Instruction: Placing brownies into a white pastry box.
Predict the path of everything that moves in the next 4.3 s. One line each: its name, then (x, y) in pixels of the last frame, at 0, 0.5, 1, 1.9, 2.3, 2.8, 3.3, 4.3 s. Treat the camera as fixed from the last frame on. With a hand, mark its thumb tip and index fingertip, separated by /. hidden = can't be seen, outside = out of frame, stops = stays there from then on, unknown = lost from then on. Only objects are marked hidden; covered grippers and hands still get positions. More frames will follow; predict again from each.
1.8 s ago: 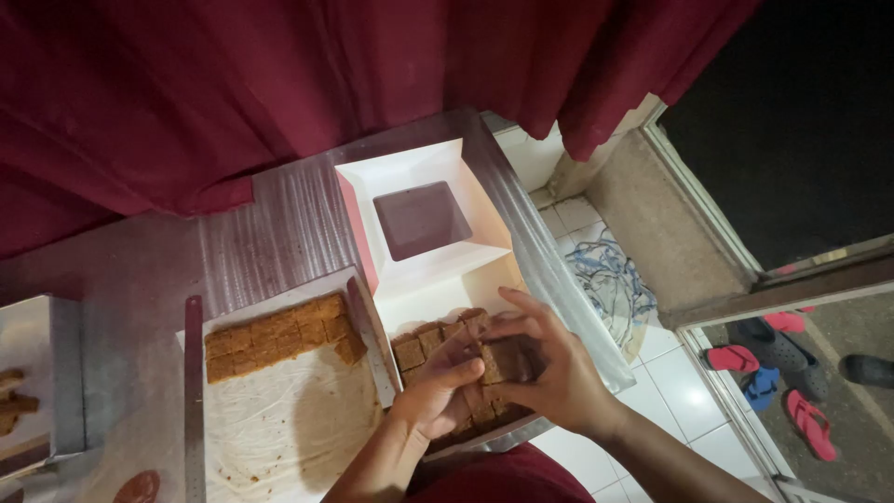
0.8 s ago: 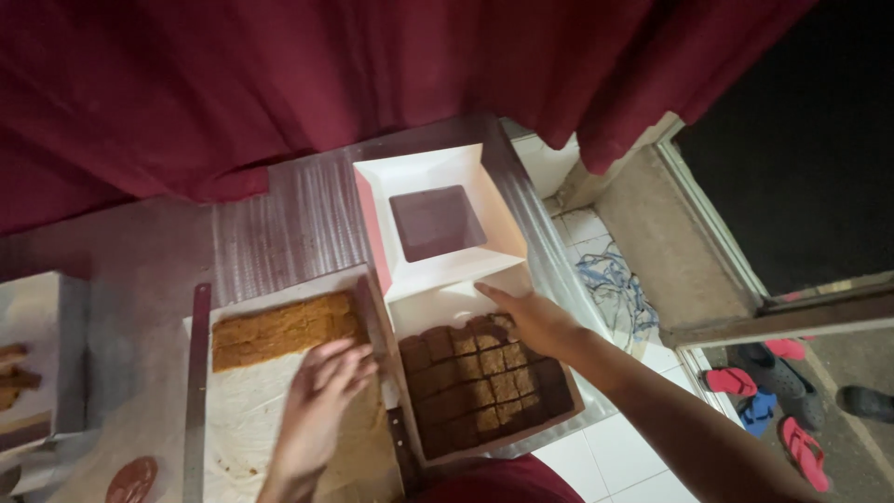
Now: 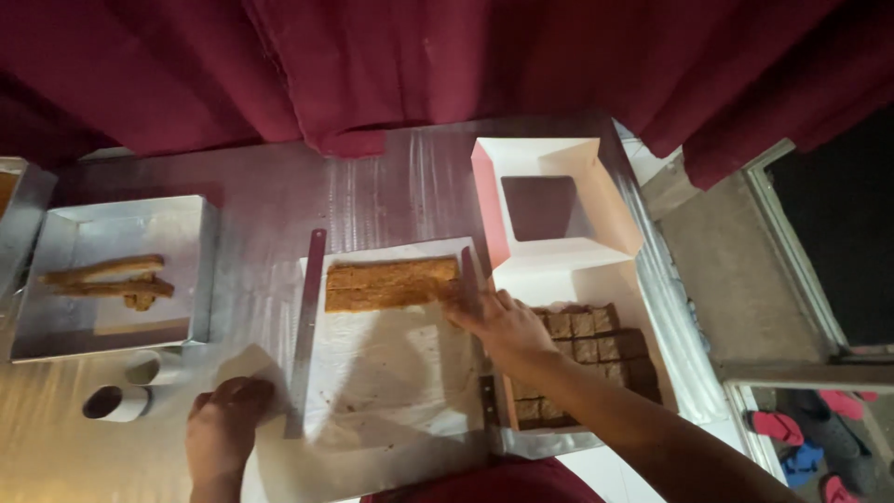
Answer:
brownie square: (454, 310) (453, 325) (427, 331) (531, 364) (559, 367) (585, 371) (599, 393) (616, 292)
brown paper liner: (251, 395) (256, 404) (273, 382) (507, 345) (548, 350) (571, 363) (592, 387) (617, 297)
left hand: (254, 397)/(254, 382) (248, 397)/(241, 382) (272, 381)/(262, 375) (492, 353)/(512, 334) (511, 363)/(519, 355) (574, 385)/(567, 333) (587, 399)/(598, 349) (535, 332)/(528, 321)
right hand: (486, 331)/(448, 310) (457, 334)/(448, 327) (420, 355)/(423, 316) (538, 396)/(544, 340) (582, 399)/(588, 345) (597, 403)/(597, 354) (591, 429)/(613, 313) (626, 289)/(593, 248)

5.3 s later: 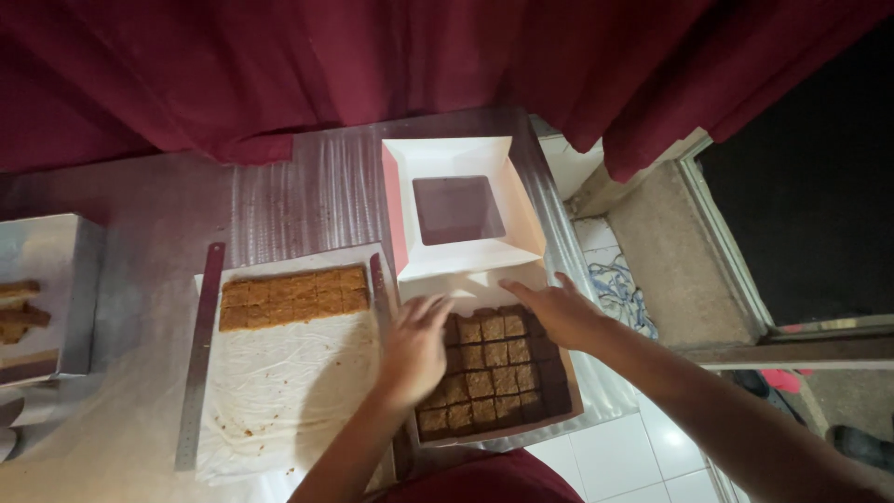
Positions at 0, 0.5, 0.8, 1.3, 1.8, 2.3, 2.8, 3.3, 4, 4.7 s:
cardboard liner tube: outside outside outside outside outside outside (96, 438) (103, 434) (119, 422) (109, 424)
stack of dark brown paper liners: hidden hidden hidden hidden hidden hidden (126, 431) (133, 427) (150, 409) (137, 413)
brownie square: (232, 319) (232, 319) (232, 319) (232, 319) (232, 319) (236, 332) (187, 345) stops
brownie square: (235, 295) (235, 295) (235, 295) (235, 295) (235, 295) (234, 304) (187, 321) stops
left hand: (438, 327)/(447, 301) (458, 335)/(462, 327) (469, 336)/(477, 304) (328, 367)/(331, 320) outside outside (93, 453)/(102, 441) (110, 451)/(106, 446) (112, 437)/(104, 451) (107, 438)/(106, 440)
right hand: (551, 321)/(502, 281) (550, 325)/(517, 316) (548, 325)/(516, 315) (459, 316)/(437, 285) (240, 337)/(220, 272) (251, 352)/(221, 299) (156, 399)/(164, 351) (119, 434)/(130, 404) (150, 404)/(161, 370) (131, 387)/(157, 356)

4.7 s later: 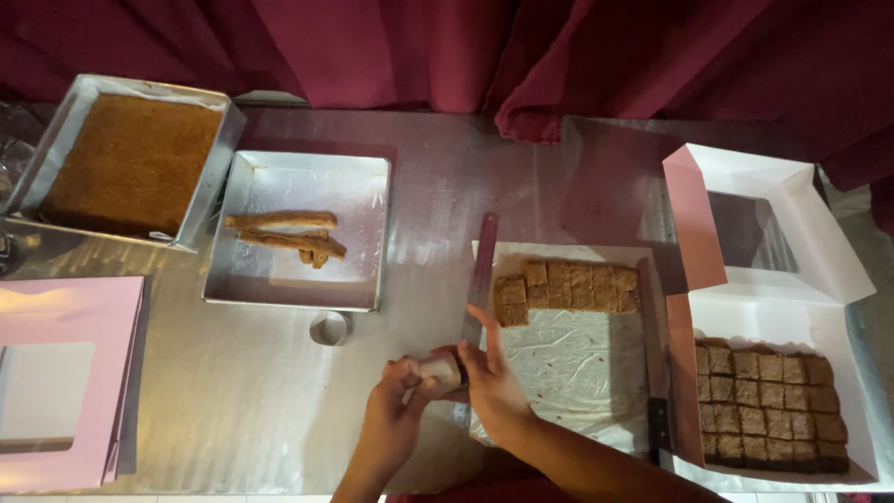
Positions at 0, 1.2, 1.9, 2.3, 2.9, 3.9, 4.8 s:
cardboard liner tube: (440, 370) (384, 386) (284, 386) (275, 376) stops
stack of dark brown paper liners: (460, 366) (412, 383) (435, 363) (431, 362) (428, 353) (441, 376) (392, 385)
left hand: (434, 381)/(430, 382) (374, 388)/(378, 391) (297, 384)/(271, 371) (415, 354)/(416, 345) (406, 344)/(409, 336) (400, 362)/(379, 330) (403, 402)/(391, 360)
right hand: (465, 342)/(468, 313) (421, 381)/(413, 325) (447, 360)/(429, 299) (436, 365)/(433, 299) (461, 369)/(459, 307) (444, 393)/(440, 338) (452, 375)/(453, 307)

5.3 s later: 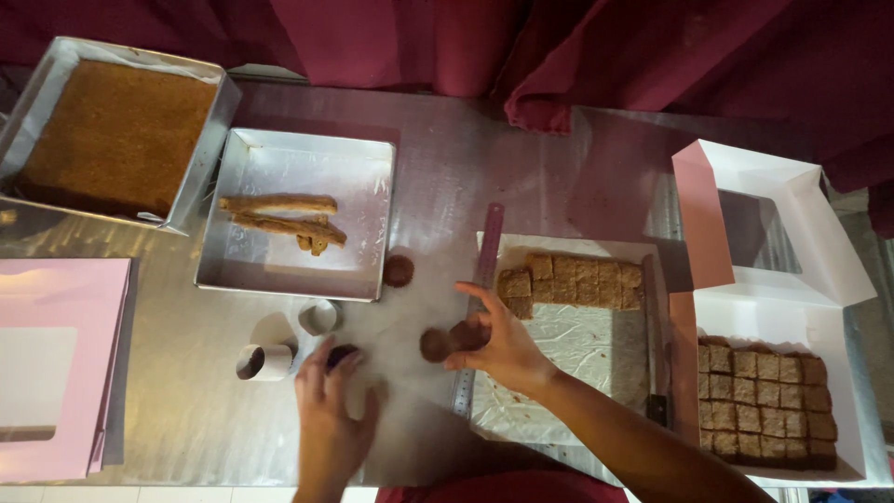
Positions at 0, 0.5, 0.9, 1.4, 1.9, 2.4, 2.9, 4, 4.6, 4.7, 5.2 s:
stack of dark brown paper liners: (344, 362) (344, 382) stops
brown paper liner: (436, 344) (430, 345) (416, 351) (412, 358) stops
brown paper liner: (468, 335) (461, 317) (447, 332) stops
brown paper liner: hidden hidden (466, 307) (443, 304) (436, 290) (447, 281) stops
brown paper liner: hidden hidden hidden (475, 290) (474, 279) (475, 286) (439, 343) (521, 346) (692, 390) (724, 397) (781, 425)
brownie square: (517, 306) hidden hidden hidden hidden hidden (524, 308) (571, 343) (687, 382) (717, 388) (775, 415)
left hand: (377, 388)/(359, 355) (429, 363)/(427, 347) (411, 376)/(408, 358) (430, 362)/(410, 325) (451, 308)/(437, 274) (443, 315)/(427, 285) (440, 331)/(450, 314) (506, 338)/(514, 325) (647, 357)/(672, 356) (676, 365)/(703, 362) (716, 396)/(720, 397)
right hand: (445, 366)/(455, 287) (465, 331)/(478, 266) (463, 322)/(479, 260) (461, 316)/(486, 236) (472, 297)/(498, 228) (470, 301)/(475, 227) (528, 313)/(523, 278) (577, 373)/(599, 306) (717, 426)/(751, 366) (751, 432)/(803, 376) (834, 456)/(880, 415)

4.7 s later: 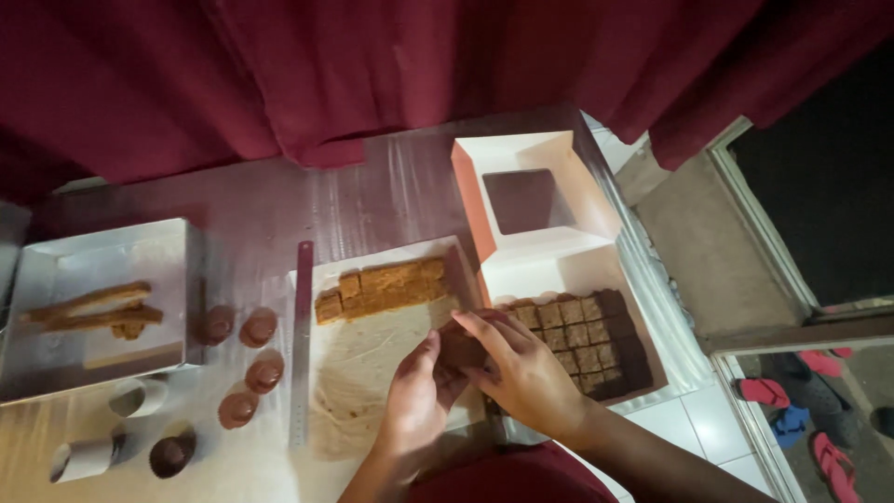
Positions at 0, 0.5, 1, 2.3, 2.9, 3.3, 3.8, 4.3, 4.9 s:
brown paper liner: (258, 328) (258, 328) (258, 328) (258, 328) (258, 328) (258, 328) (258, 328) (264, 341) (344, 352)
brown paper liner: (455, 349) (514, 356) (535, 364) (532, 298) (504, 311) (509, 314) hidden hidden hidden
brownie square: (462, 344) (525, 349) (546, 354) (538, 293) (506, 307) (511, 311) (509, 306) stops
brownie square: (328, 306) (328, 306) (328, 306) (328, 306) (328, 306) (328, 306) (328, 306) (333, 308) (351, 315)
left hand: (429, 336)/(462, 325) (486, 351)/(491, 350) (517, 363)/(528, 326) (496, 292)/(488, 288) (460, 347)/(450, 340) (458, 349)/(448, 337) (240, 362)/(225, 348) (260, 333)/(255, 328) (335, 351)/(338, 333)
right hand: (471, 372)/(460, 310) (534, 368)/(531, 320) (547, 405)/(555, 308) (532, 309)/(529, 274) (506, 306)/(497, 293) (510, 312)/(497, 298) (492, 302)/(484, 291) (352, 326)/(330, 286) (353, 343)/(353, 300)

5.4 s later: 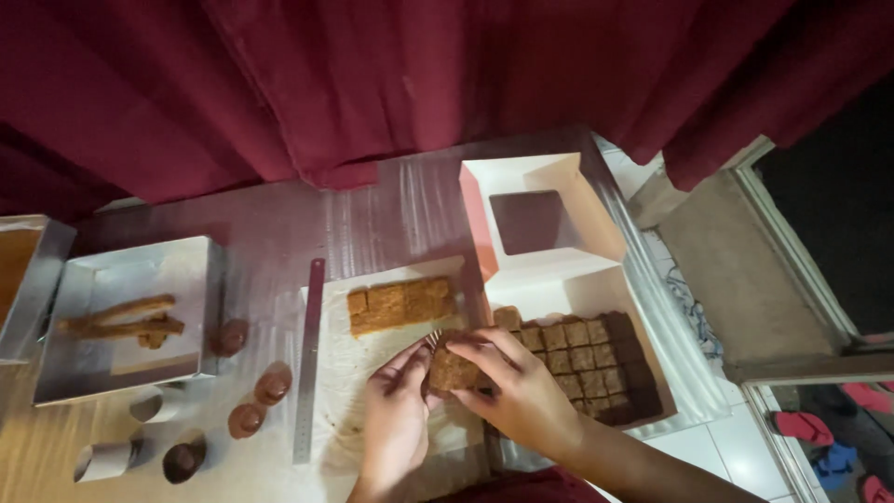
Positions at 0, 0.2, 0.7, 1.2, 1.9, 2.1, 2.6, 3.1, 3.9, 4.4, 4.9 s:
brown paper liner: (439, 349) (457, 360) (500, 382) (515, 385) (540, 367) (542, 336) (548, 305) (530, 308) hidden hidden hidden
brownie square: (453, 367) (473, 368) (516, 377) (531, 379) (553, 360) (554, 331) (552, 300) (532, 304) (522, 318) hidden hidden
left hand: (420, 354)/(435, 338) (436, 354)/(453, 337) (472, 368)/(480, 363) (497, 379)/(496, 366) (521, 354)/(531, 331) (513, 322)/(529, 319) (504, 327)/(503, 329) (500, 331)/(509, 326) (501, 328)/(484, 306) (504, 325)/(488, 310) (258, 416)/(256, 402)
right hand: (459, 393)/(455, 346) (479, 396)/(478, 347) (522, 402)/(514, 353) (535, 406)/(520, 356) (549, 388)/(563, 309) (553, 352)/(578, 283) (542, 317)/(558, 280) (539, 318)/(544, 289) (519, 308)/(542, 288) (510, 314)/(526, 294) (432, 338)/(420, 315)

